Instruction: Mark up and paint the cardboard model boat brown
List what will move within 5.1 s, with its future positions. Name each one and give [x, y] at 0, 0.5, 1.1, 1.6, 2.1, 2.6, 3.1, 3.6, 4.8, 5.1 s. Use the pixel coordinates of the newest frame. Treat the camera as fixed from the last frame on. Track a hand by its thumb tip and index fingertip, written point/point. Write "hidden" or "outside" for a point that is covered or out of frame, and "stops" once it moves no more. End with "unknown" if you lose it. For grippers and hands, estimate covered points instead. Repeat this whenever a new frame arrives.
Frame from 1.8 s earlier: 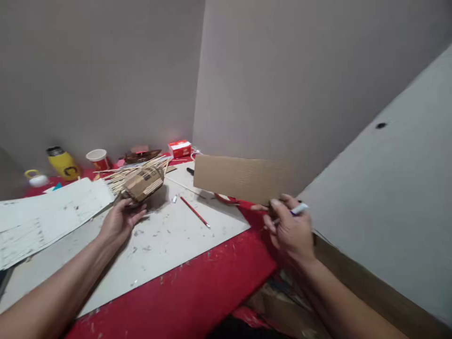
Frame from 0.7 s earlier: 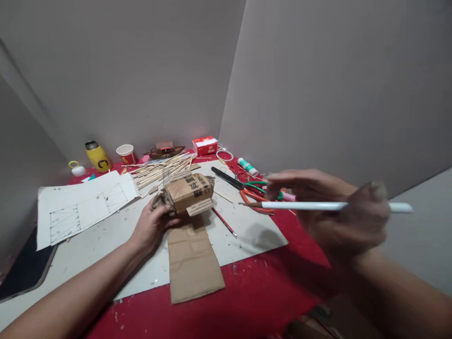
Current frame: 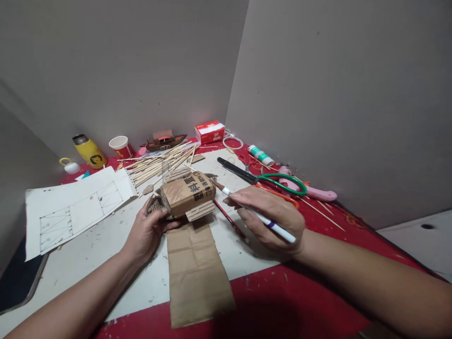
white paintbrush: [254, 214] [246, 208] [249, 209] [248, 209] [248, 209] [254, 219] [237, 223] [229, 215] [225, 173] [221, 170]
right hand: [240, 212]/[230, 198] [235, 210]/[225, 196] [233, 206]/[228, 189] [233, 208]/[228, 188] [238, 208]/[229, 186] [239, 215]/[231, 206] [231, 227]/[217, 212] [227, 216]/[217, 203] [212, 205]/[209, 173] [213, 201]/[208, 171]

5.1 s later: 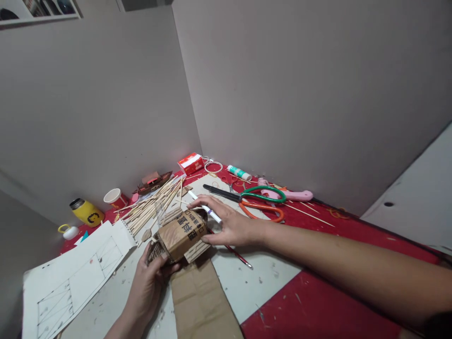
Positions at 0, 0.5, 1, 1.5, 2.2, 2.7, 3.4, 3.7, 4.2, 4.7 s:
white paintbrush: [203, 205] [211, 198] [201, 200] [195, 204] [194, 204] [206, 213] [230, 250] [215, 223] [215, 218] [210, 220]
left hand: [170, 251]/[161, 234] [169, 251]/[161, 246] [170, 251]/[162, 248] [172, 252]/[165, 239] [172, 252]/[163, 249] [168, 250]/[163, 246] [165, 254]/[167, 249] [168, 253]/[171, 252] [167, 251]/[170, 249] [169, 251]/[173, 246]
right hand: [206, 236]/[191, 210] [213, 224]/[201, 202] [201, 230]/[189, 205] [200, 230]/[184, 209] [203, 229]/[184, 210] [205, 231]/[192, 218] [226, 253]/[212, 245] [209, 220]/[213, 223] [209, 212]/[216, 216] [208, 216]/[211, 218]

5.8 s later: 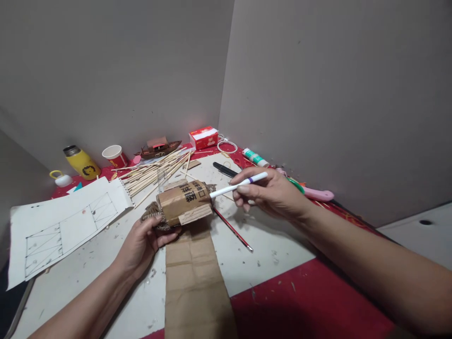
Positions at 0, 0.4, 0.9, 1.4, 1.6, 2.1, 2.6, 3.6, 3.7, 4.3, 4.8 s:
white paintbrush: [236, 186] [237, 180] [223, 203] [221, 206] [224, 200] [215, 211] [214, 224] [200, 228] [206, 228] [203, 213] [207, 209]
left hand: [164, 216]/[170, 213] [166, 216]/[167, 210] [170, 220]/[157, 200] [174, 220]/[155, 196] [174, 221]/[154, 196] [175, 222]/[155, 194] [176, 223]/[157, 196] [174, 223]/[155, 196] [174, 220]/[154, 195] [174, 220]/[157, 198] [171, 218]/[158, 201]
right hand: [235, 191]/[231, 187] [240, 183]/[230, 182] [228, 207]/[215, 198] [229, 218]/[213, 201] [230, 215]/[213, 197] [225, 230]/[206, 212] [226, 233]/[205, 215] [221, 246]/[202, 234] [226, 246]/[205, 233] [223, 226]/[203, 213] [223, 225]/[206, 212]

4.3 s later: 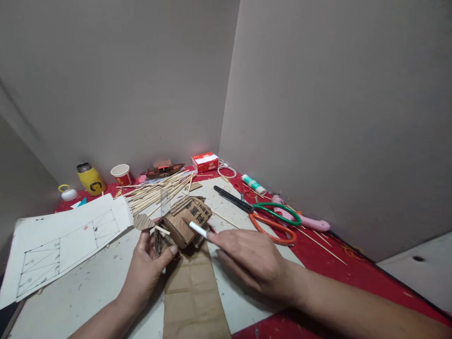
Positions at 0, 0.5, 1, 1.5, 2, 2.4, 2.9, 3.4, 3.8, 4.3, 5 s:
cardboard model boat: [185, 221] [185, 221] [180, 217] [181, 218] [189, 227] [190, 226] [192, 228] [197, 232] [196, 231] [190, 223] [190, 224]
white paintbrush: [207, 235] [210, 232] [211, 227] [252, 199] [245, 217] [242, 216] [244, 214] [232, 223] [230, 222] [216, 245] [210, 252]
left hand: [178, 241]/[161, 217] [175, 238]/[162, 220] [169, 235]/[159, 219] [163, 232]/[164, 225] [167, 231]/[173, 231] [167, 231]/[173, 228] [169, 231]/[175, 232] [183, 251]/[177, 230] [183, 249]/[171, 228] [178, 243]/[170, 223] [178, 243]/[171, 224]
right hand: [225, 250]/[207, 235] [225, 249]/[210, 234] [226, 244]/[211, 232] [256, 201]/[250, 197] [243, 211]/[242, 214] [240, 208]/[240, 214] [246, 206]/[241, 212] [235, 218]/[230, 222] [233, 225]/[225, 219] [234, 262]/[217, 249] [230, 272]/[214, 253]

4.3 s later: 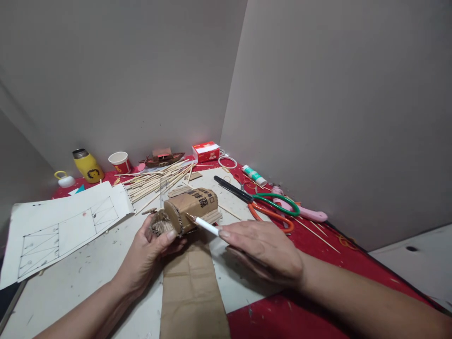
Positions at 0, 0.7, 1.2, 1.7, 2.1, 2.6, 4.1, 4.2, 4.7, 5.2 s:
cardboard model boat: [189, 211] [189, 211] [190, 211] [184, 206] [178, 202] [177, 200] hidden [176, 201] [175, 200] [181, 204]
white paintbrush: [216, 232] [210, 238] [212, 232] [260, 218] [239, 230] [241, 226] [238, 221] [237, 242] [238, 227] [265, 214]
left hand: [178, 230]/[169, 211] [177, 230]/[170, 211] [176, 229]/[172, 212] [172, 225]/[165, 207] [170, 224]/[154, 202] [169, 229]/[151, 205] unknown
right hand: [233, 248]/[218, 235] [229, 258]/[214, 239] [231, 247]/[213, 231] [253, 225]/[251, 211] [239, 238]/[225, 225] [241, 234]/[229, 226] [239, 234]/[229, 230] [238, 236]/[228, 233] [241, 229]/[230, 226] [261, 218]/[261, 208]

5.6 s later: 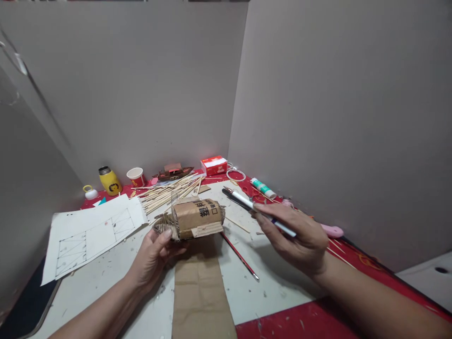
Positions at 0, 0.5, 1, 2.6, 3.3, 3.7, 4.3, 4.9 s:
cardboard model boat: [197, 219] [196, 217] [200, 218] [170, 258] [173, 261] [173, 264] [175, 263] [175, 268]
white paintbrush: [259, 212] [256, 200] [243, 201] [255, 233] [199, 250] [199, 234] [200, 258] [202, 235]
left hand: [173, 228]/[176, 225] [174, 229]/[177, 227] [174, 229]/[175, 240] [157, 215]/[179, 229] [157, 214]/[177, 222] [158, 214]/[178, 222] [159, 215]/[175, 220] [163, 218]/[178, 227]
right hand: [258, 217]/[255, 206] [254, 209]/[246, 198] [236, 212]/[233, 198] [265, 231]/[251, 224] [204, 249]/[192, 247] [207, 243]/[196, 241] [208, 256]/[196, 256] [208, 235]/[197, 232]

